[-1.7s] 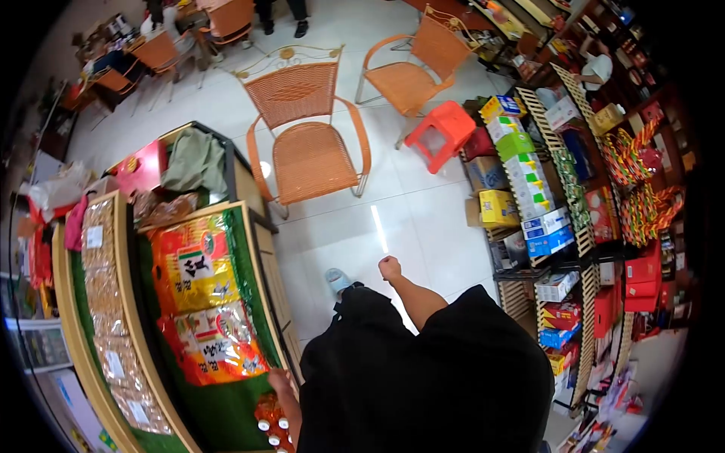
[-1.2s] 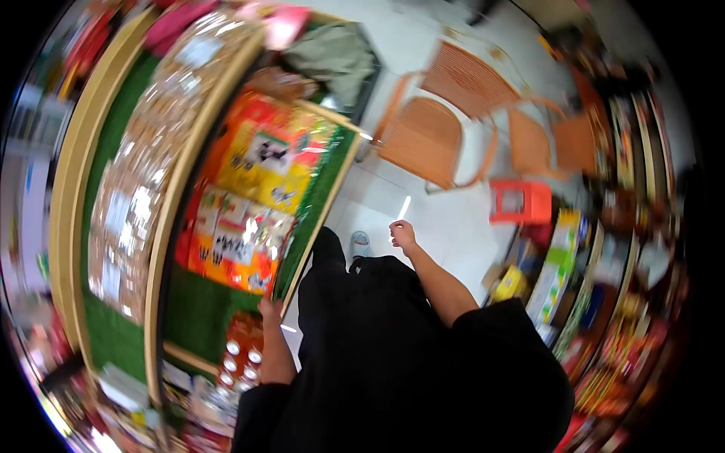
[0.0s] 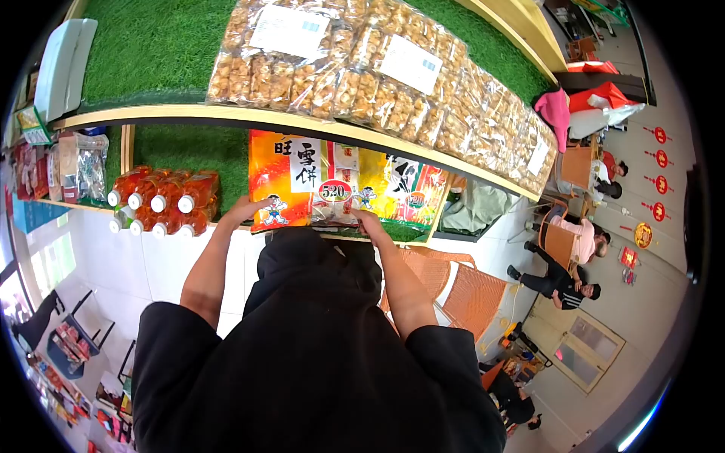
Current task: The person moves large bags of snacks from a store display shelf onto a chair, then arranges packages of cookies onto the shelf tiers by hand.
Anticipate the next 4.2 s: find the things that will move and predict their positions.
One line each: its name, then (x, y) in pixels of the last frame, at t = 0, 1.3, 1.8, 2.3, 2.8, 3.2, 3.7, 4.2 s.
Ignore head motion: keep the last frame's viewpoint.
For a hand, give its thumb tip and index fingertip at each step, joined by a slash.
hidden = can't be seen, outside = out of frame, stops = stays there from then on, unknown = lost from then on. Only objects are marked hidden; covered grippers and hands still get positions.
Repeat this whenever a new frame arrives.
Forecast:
orange-red bag of rice crackers: (304, 179) (354, 204) (397, 243) (404, 273) (402, 330) (398, 334) (441, 309) (446, 307)
left hand: (272, 202)/(267, 201) (313, 224)/(308, 214) (388, 247)/(384, 242) (406, 284)/(398, 272) (411, 348)/(405, 338) (424, 339)/(415, 332) (452, 319)/(448, 313) (462, 322)/(452, 314)
right hand: (354, 211)/(354, 211) (391, 264)/(389, 253) (399, 303)/(392, 295) (407, 331)/(397, 323) (386, 372)/(380, 367) (384, 374)/(378, 367) (441, 344)/(434, 335) (454, 336)/(447, 328)

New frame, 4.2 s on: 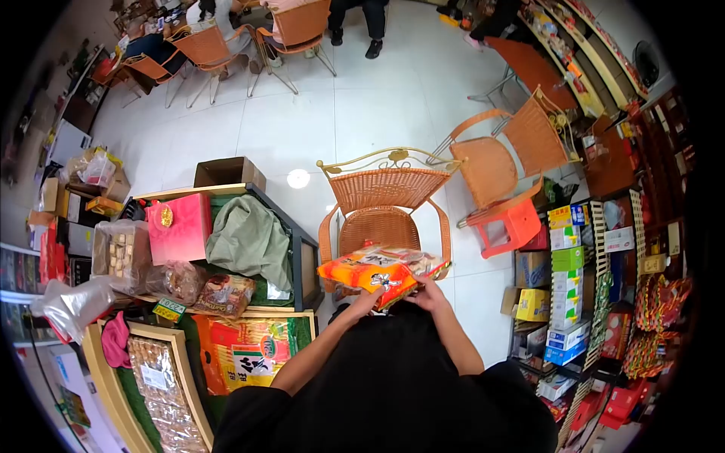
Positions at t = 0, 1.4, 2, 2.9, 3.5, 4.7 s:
orange-red bag of rice crackers: (383, 271) (382, 255) stops
yellow bag of rice crackers: (247, 354) (247, 354) (247, 354) (247, 354) (256, 366) (266, 367)
left hand: (384, 286)/(380, 289) (379, 279)/(380, 280) (361, 362)/(362, 364) (298, 399)/(301, 397) (300, 400)/(297, 399) (289, 395)/(294, 394)
right hand: (414, 276)/(409, 274) (430, 251)/(427, 256) (428, 242)/(425, 243) (351, 298)/(348, 299) (291, 343)/(284, 324) (281, 334)/(292, 324)

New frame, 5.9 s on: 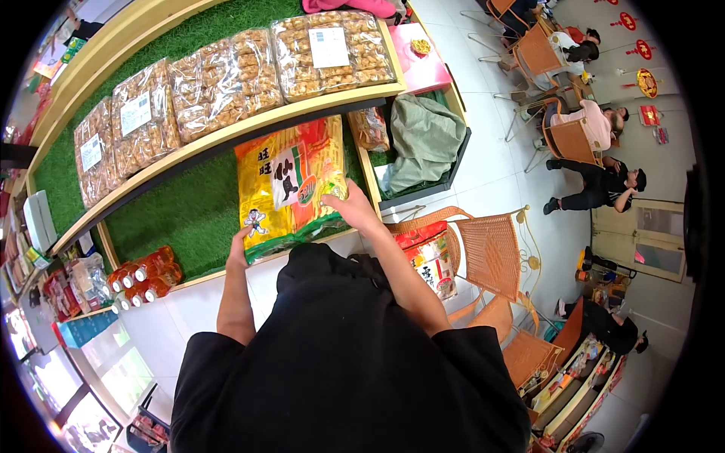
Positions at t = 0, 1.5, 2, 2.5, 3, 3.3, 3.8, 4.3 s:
yellow bag of rice crackers: (291, 181) (430, 292) (421, 271) (421, 255) (417, 261) stops
left hand: (251, 226)/(260, 225) (454, 318)/(435, 324) (432, 317)/(421, 323) (431, 305)/(424, 309) (435, 290)/(428, 292) (445, 251)/(439, 250) (580, 393)/(576, 386) (562, 403)/(558, 398)
right hand: (328, 196)/(336, 188) (498, 317)/(492, 320) (483, 290)/(485, 280) (484, 284)/(487, 276) (461, 312)/(467, 304) (424, 338)/(422, 336) (433, 321)/(431, 320) (434, 323)/(431, 322)

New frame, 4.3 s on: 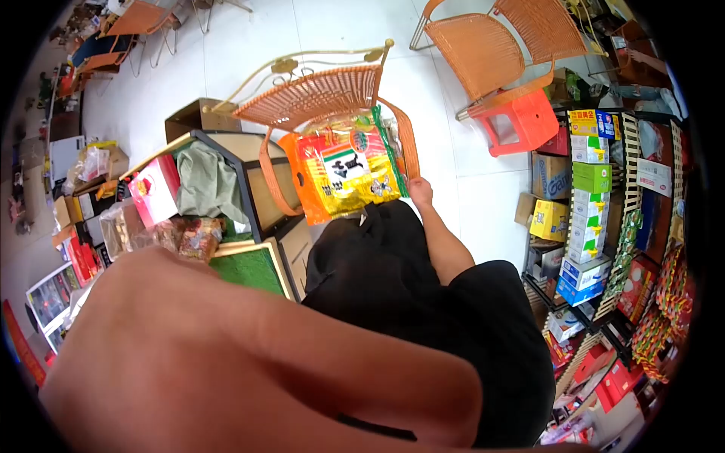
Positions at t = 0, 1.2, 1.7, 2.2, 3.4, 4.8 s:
clear package of golden cookies: (145, 326) (145, 326) (145, 326) (145, 326) (145, 326) (142, 352)
left hand: (326, 438)/(340, 395) outside outside (313, 412)/(318, 406) (240, 385)/(237, 379) (175, 368)/(167, 356)
right hand: (411, 181)/(410, 182) (431, 221)/(430, 220) (428, 244)/(426, 243) (418, 279)/(418, 278) (159, 337)/(151, 332) (139, 356)/(126, 347)

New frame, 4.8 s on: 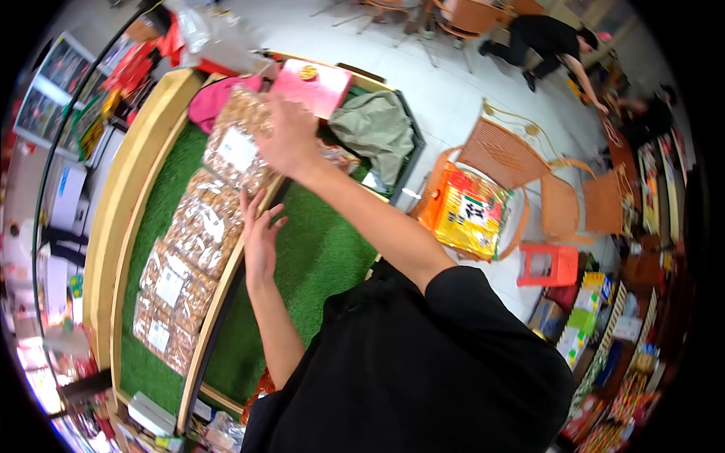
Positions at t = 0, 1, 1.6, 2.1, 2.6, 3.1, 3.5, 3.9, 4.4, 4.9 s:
clear package of golden cookies: (244, 140) (237, 184) (299, 254) (308, 293) (290, 346) (297, 367) (297, 363) (292, 362) (298, 333) (334, 275)
left hand: (267, 211)/(248, 191) (236, 222)/(249, 205) (278, 285)/(289, 243) (291, 309)/(310, 289) (281, 363)/(289, 345) (292, 383)/(297, 364) (284, 384)/(291, 361) (277, 382)/(282, 365) (284, 358)/(284, 332) (323, 287)/(313, 274)
right hand: (262, 132)/(268, 98) (256, 240)/(261, 181) (335, 291)/(317, 252) (342, 330)/(320, 292) (323, 364)/(297, 344) (322, 385)/(298, 372) (315, 378)/(294, 366) (304, 371)/(290, 337) (299, 344)/(290, 312) (335, 272)/(332, 256)

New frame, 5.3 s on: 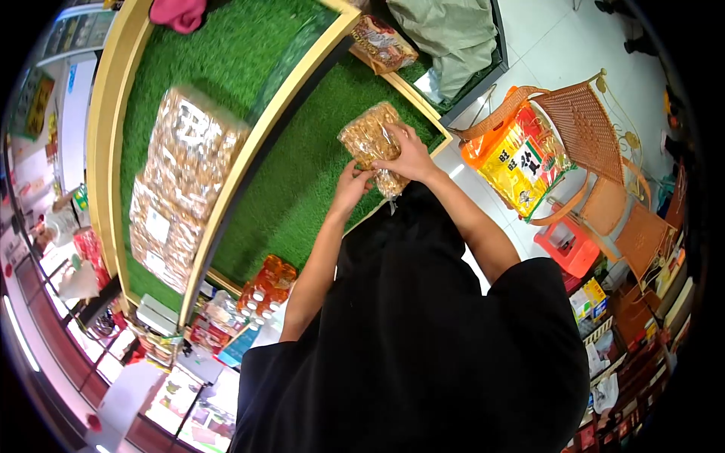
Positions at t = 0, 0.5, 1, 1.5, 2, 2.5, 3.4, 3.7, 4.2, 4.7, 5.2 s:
clear package of golden cookies: (377, 147) (389, 129) (396, 133) stops
left hand: (374, 173)/(365, 161) (389, 139)/(384, 136) (359, 173)/(362, 176) (347, 205)/(350, 205) (261, 182)/(263, 169) (193, 206)/(169, 206) (214, 190)/(183, 190) (215, 189)/(183, 186) (220, 188)/(189, 184) stops
right hand: (378, 165)/(391, 125) (410, 123)/(411, 102) (424, 107)/(425, 100) (431, 101)/(429, 98) (262, 59)/(249, 55) (157, 147)/(154, 131) (147, 133)/(154, 124) (146, 129)/(153, 121) (148, 140)/(151, 139) stops

